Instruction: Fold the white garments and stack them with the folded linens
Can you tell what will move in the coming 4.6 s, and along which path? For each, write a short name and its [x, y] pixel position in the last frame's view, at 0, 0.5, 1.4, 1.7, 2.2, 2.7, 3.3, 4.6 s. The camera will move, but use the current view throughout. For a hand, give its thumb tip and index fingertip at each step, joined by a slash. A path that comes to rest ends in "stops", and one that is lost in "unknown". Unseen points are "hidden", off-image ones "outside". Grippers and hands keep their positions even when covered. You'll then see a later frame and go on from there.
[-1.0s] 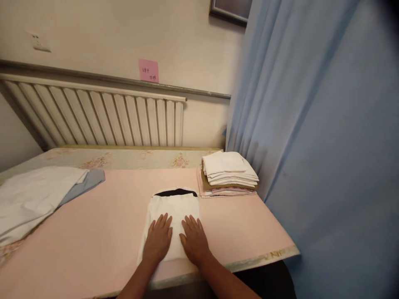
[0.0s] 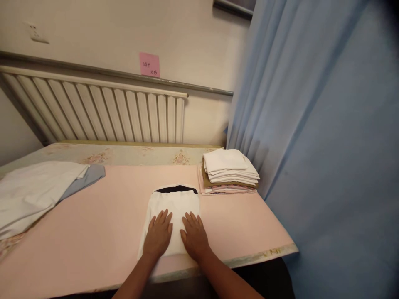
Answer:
left hand: [170, 224]/[172, 213] [171, 224]/[172, 213] [171, 224]/[173, 213] [171, 224]/[172, 214] [175, 222]/[175, 213] [180, 229]/[185, 215] [182, 227]/[184, 214] [160, 208]/[161, 199]
right hand: [182, 230]/[182, 218] [182, 230]/[182, 218] [182, 230]/[182, 218] [184, 234]/[184, 219] [192, 241]/[191, 227] [185, 227]/[181, 215] [185, 214]/[184, 206] [186, 214]/[184, 206]

